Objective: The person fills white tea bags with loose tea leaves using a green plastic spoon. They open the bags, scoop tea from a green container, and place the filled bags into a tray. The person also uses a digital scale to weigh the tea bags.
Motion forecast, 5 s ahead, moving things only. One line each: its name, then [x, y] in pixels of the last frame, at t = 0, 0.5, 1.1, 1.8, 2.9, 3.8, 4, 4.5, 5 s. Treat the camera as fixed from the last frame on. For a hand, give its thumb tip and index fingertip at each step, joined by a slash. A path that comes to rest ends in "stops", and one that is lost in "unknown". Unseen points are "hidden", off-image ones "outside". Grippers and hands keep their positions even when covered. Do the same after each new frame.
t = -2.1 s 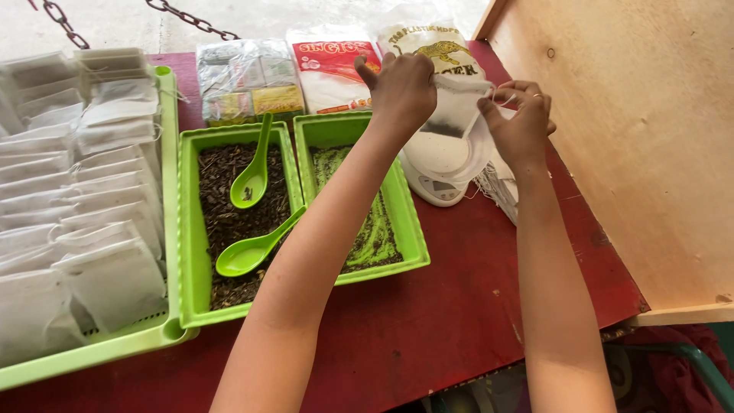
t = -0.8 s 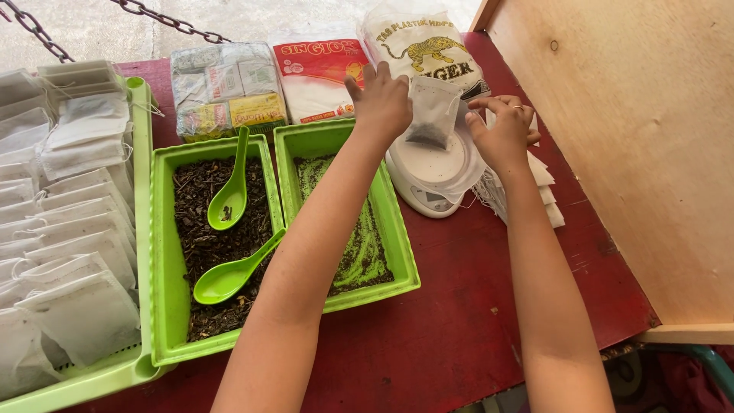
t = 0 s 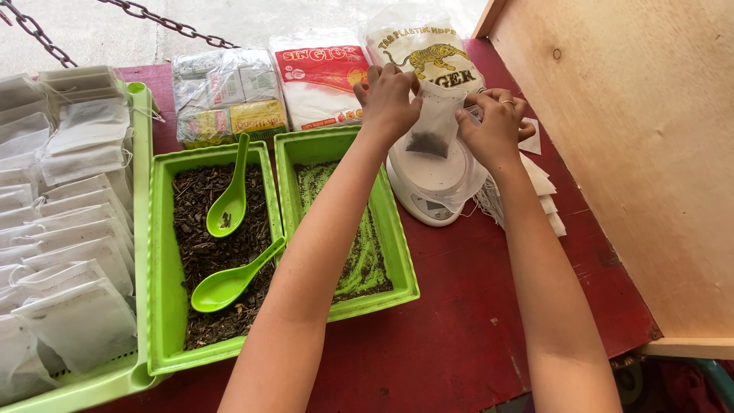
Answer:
white tea bag with tea leaves: [434, 124] [441, 112] [261, 79] [57, 104] [61, 92] [86, 117] stops
left hand: [416, 96]/[418, 95] [415, 93]/[416, 96] [214, 58]/[207, 54] outside outside/[13, 90] [31, 124]/[51, 130] [77, 124]/[101, 133] [345, 121]/[348, 128] [502, 138]/[499, 144]
right hand: [457, 113]/[464, 102] [468, 110]/[472, 108] [288, 68]/[287, 65] [70, 73]/[65, 70] [85, 83]/[74, 81] [91, 128]/[92, 124] [147, 126]/[141, 126] [376, 127]/[368, 126] [532, 147]/[526, 144]

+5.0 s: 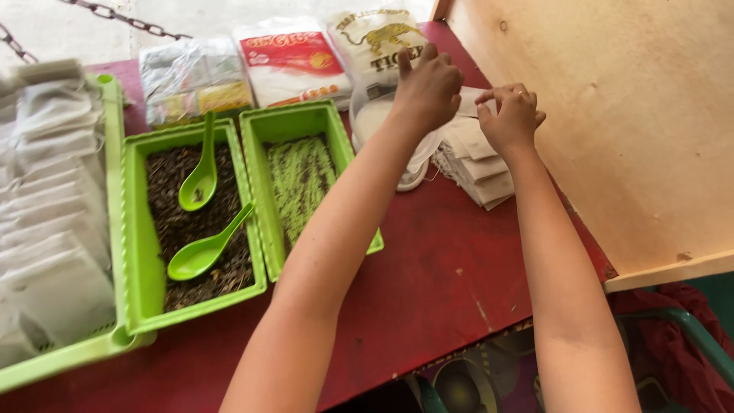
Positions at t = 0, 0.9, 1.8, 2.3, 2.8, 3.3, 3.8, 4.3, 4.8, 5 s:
white drawstring tea bag: [471, 102] [478, 98] [439, 58] [208, 103] [156, 151] [181, 175] [192, 185] [192, 186] [183, 179] [175, 179]
left hand: [450, 96]/[448, 101] [464, 98]/[461, 101] [413, 62]/[427, 54] [166, 108]/[165, 100] [116, 140]/[127, 136] [150, 156]/[160, 162] [160, 157]/[158, 170] [146, 150]/[154, 163] [165, 149]/[145, 146] [139, 143]/[150, 154]
right hand: [482, 107]/[477, 104] [477, 112]/[472, 112] [429, 55]/[433, 57] [221, 103]/[217, 102] [116, 121]/[131, 125] [139, 149]/[146, 143] [163, 160]/[165, 153] [155, 161]/[155, 150] [139, 149]/[155, 146] [128, 153]/[149, 147]

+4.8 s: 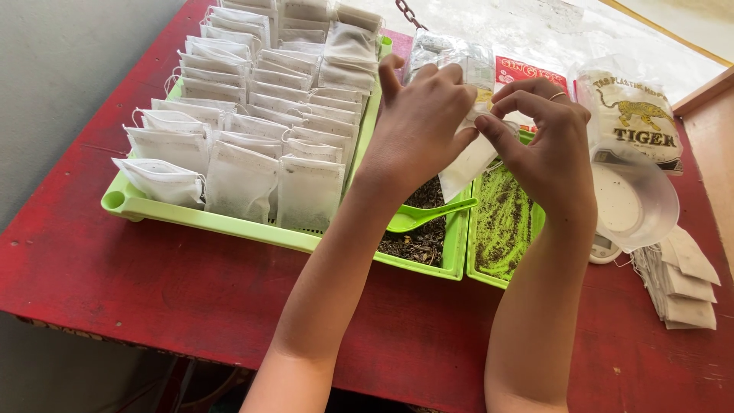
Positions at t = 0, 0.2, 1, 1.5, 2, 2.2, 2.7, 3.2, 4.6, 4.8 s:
white drawstring tea bag: [468, 158] [465, 156] [462, 148] [461, 136] [458, 153] [463, 153] [464, 153] [487, 126] [471, 137] [472, 134]
left hand: [485, 130]/[465, 119] [472, 115]/[469, 127] [456, 112]/[463, 125] [477, 144]/[453, 115] [437, 119]/[456, 135] [470, 135]/[460, 129] [498, 136]/[478, 119] [473, 164]/[459, 155] [445, 166]/[454, 140] [456, 174]/[459, 124]
right hand: [479, 122]/[489, 125] [474, 122]/[483, 123] [476, 125]/[485, 115] [489, 127]/[488, 118] [476, 136]/[476, 131] [479, 132]/[478, 126] [485, 133]/[485, 120] [515, 115]/[529, 101] [486, 142]/[487, 112] [479, 153]/[489, 105]

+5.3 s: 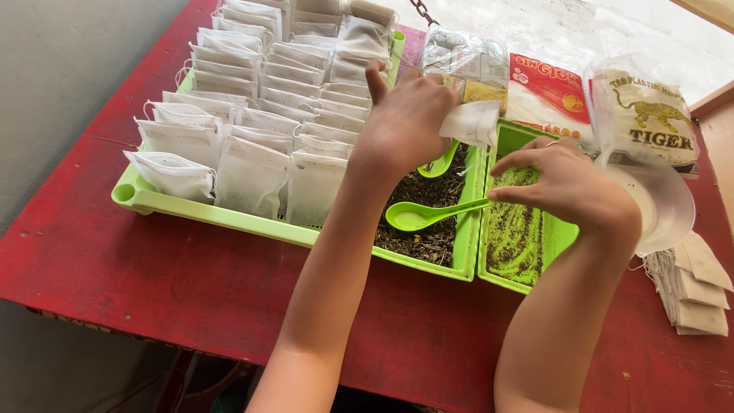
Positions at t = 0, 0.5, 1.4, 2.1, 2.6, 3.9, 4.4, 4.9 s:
white drawstring tea bag: [470, 124] [464, 117] [465, 118] [464, 118] [460, 115] [447, 128] [431, 136] [459, 135]
green plastic spoon: [427, 213] [425, 213] [422, 215] [438, 199] [444, 173] [476, 170] [538, 127] [532, 104]
left hand: [438, 139]/[448, 125] [451, 143]/[450, 104] [449, 142]/[449, 108] [451, 142]/[448, 108] [448, 137]/[440, 110] [417, 139]/[426, 128] [415, 160]/[407, 142] [466, 159]/[436, 143]
right hand: [488, 198]/[490, 179] [471, 216]/[478, 204] [445, 240]/[461, 229] [448, 189]/[458, 178] [447, 157]/[479, 153] [512, 129]/[514, 154] [606, 88]/[600, 122] [570, 86]/[565, 98]

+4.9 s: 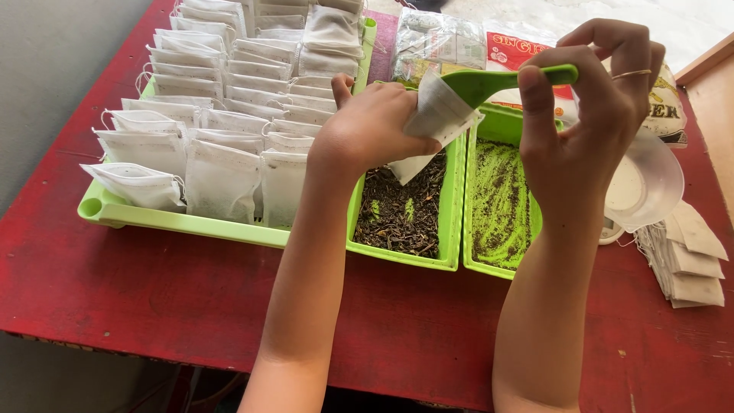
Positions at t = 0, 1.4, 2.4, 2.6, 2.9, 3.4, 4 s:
white drawstring tea bag: [431, 122] [410, 106] [470, 75] [469, 53] [467, 51] [483, 56] [491, 47]
green plastic spoon: [487, 83] [433, 214] [408, 206] stops
left hand: [440, 147]/[409, 132] [414, 118]/[385, 114] [446, 118]/[431, 108] [451, 101]/[423, 99] [414, 105]/[421, 105] [469, 125]/[458, 108] [440, 104]/[447, 110]
right hand: [529, 61]/[529, 74] [460, 196]/[470, 198] [499, 71]/[501, 74] [465, 105]/[461, 92] [475, 97]/[482, 75] [470, 99]/[476, 96] [485, 88]/[491, 90]

